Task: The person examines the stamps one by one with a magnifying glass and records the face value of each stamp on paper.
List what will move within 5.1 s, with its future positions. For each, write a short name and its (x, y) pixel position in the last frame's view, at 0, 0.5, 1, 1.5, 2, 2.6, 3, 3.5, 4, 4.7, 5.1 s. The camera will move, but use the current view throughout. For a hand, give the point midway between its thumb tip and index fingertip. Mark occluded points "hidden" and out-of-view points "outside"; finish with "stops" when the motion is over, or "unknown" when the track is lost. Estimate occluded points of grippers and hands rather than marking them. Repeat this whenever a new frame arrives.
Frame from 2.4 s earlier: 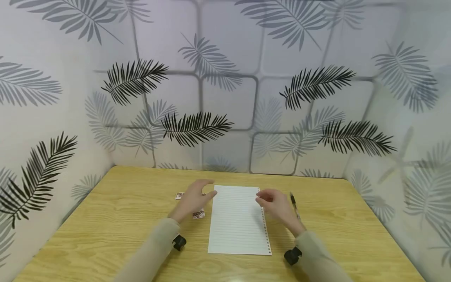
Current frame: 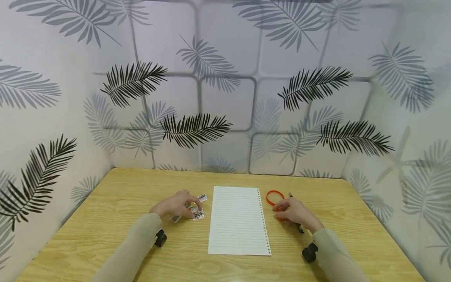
red magnifying glass: (276, 198) (274, 200) (274, 200) (272, 198) (263, 195) (249, 195) (237, 195) (227, 198) (221, 200) (210, 207) (205, 214)
right hand: (271, 207) (273, 208) (273, 209) (273, 207) (269, 202) (259, 202) (249, 202) (241, 204) (236, 205) (228, 209) (224, 214)

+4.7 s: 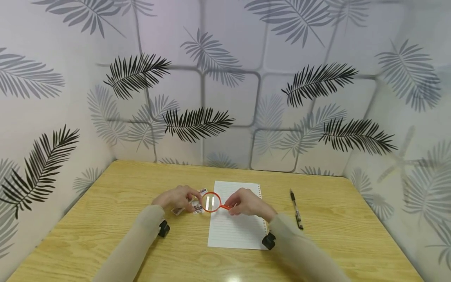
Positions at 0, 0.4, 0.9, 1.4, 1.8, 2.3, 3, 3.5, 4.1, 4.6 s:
red magnifying glass: (211, 202) (206, 209) (204, 211) (204, 210) (204, 213) (204, 211) (207, 208) (208, 208) (216, 203) (228, 196)

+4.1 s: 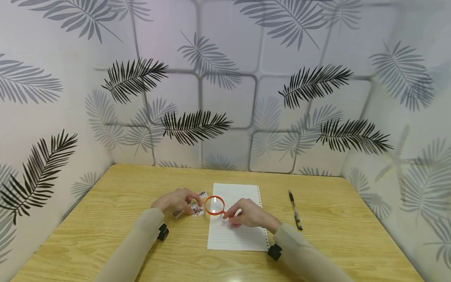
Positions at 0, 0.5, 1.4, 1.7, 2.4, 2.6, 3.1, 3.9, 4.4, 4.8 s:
red magnifying glass: (215, 205) (227, 198) (251, 192) (259, 191) (269, 192) stops
left hand: (201, 204) (201, 204) (201, 204) (201, 204) (201, 204) (201, 204) (201, 204) (200, 203) (199, 198) (207, 195)
right hand: (228, 214) (234, 209) (249, 202) (255, 202) (265, 201) (267, 202) (268, 203) (275, 194) (282, 196) (285, 198)

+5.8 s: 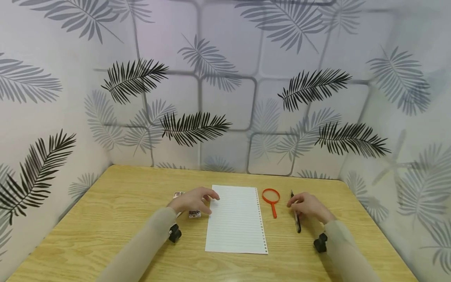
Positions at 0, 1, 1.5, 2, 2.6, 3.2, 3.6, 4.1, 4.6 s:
black pen: (296, 212) (275, 208) (259, 210) (251, 209) (253, 200) (251, 193) (245, 193) (239, 196) (237, 196)
right hand: (286, 201) (265, 195) (251, 198) (242, 198) (236, 197) (230, 196) (230, 197) (225, 201) (223, 202)

